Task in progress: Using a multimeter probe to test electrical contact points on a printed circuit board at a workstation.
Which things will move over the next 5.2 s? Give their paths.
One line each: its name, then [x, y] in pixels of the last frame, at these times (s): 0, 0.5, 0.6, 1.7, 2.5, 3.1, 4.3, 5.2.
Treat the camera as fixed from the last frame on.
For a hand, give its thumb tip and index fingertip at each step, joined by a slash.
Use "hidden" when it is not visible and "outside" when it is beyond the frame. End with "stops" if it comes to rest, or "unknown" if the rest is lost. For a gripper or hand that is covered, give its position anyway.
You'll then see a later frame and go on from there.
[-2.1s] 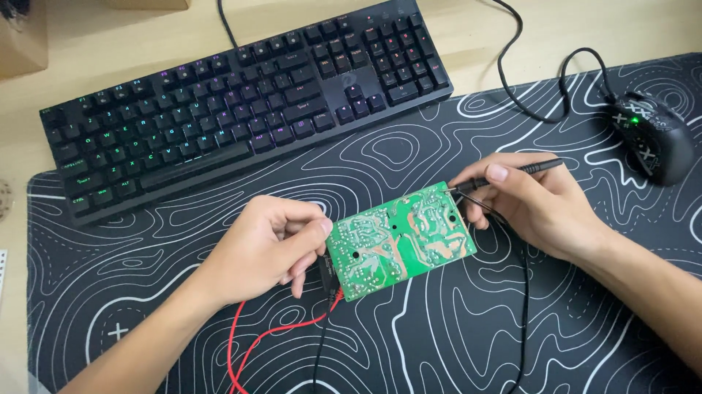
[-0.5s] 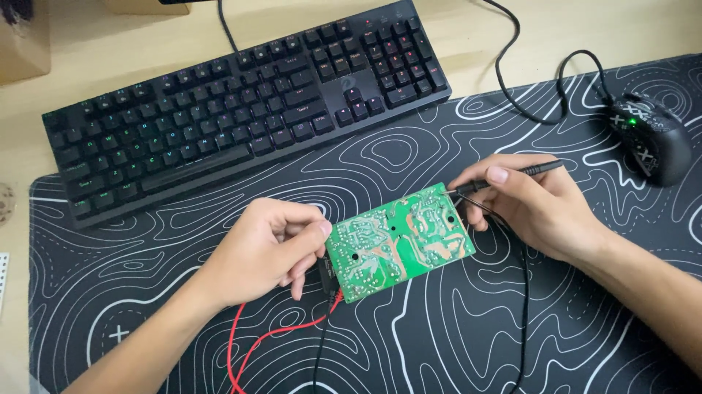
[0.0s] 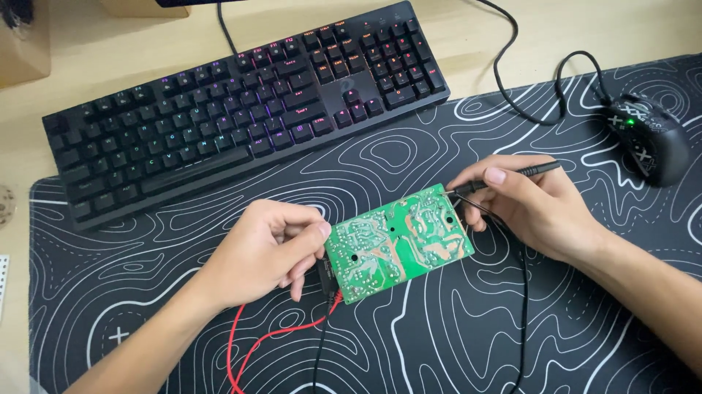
black multimeter probe: [511, 176] [511, 175] [510, 176] [509, 186] [509, 196] [504, 192] [511, 200] [504, 193]
right hand: [485, 173]/[450, 188] [485, 172]/[450, 187] [485, 172]/[450, 187] [478, 188]/[462, 194] [480, 196]/[463, 198] [476, 196]/[457, 200] [480, 199]/[464, 200] [474, 200]/[455, 202]

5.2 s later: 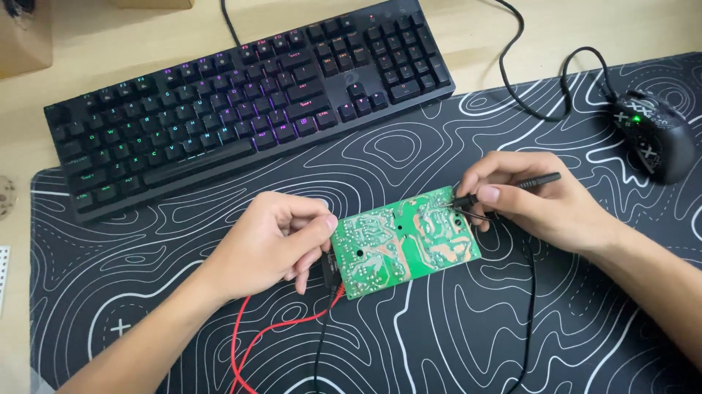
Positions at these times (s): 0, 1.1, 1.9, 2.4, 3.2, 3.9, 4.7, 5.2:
black multimeter probe: [510, 188] [511, 207] [512, 208] [512, 210] [513, 214] stops
right hand: [480, 195]/[461, 196] [479, 206]/[464, 196] [477, 207]/[463, 199] [477, 209]/[464, 199] stops

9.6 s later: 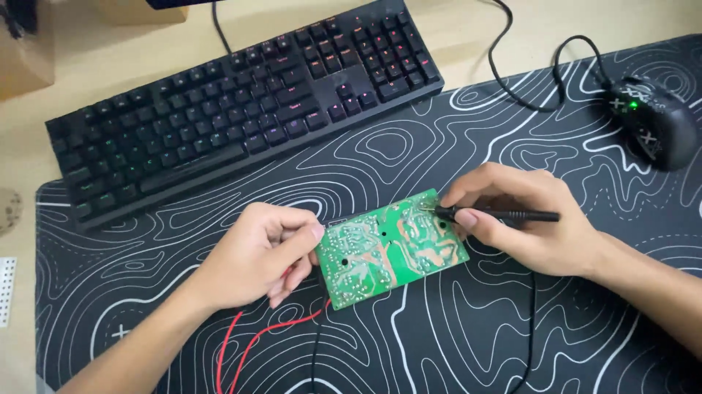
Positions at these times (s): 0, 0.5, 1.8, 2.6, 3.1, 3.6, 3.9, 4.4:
left hand: [324, 229]/[308, 270] [322, 232]/[306, 273] [319, 231]/[310, 274] [299, 239]/[292, 274] [308, 251]/[296, 283] [302, 264]/[286, 295] [308, 256]/[291, 294] [313, 260]/[296, 295]

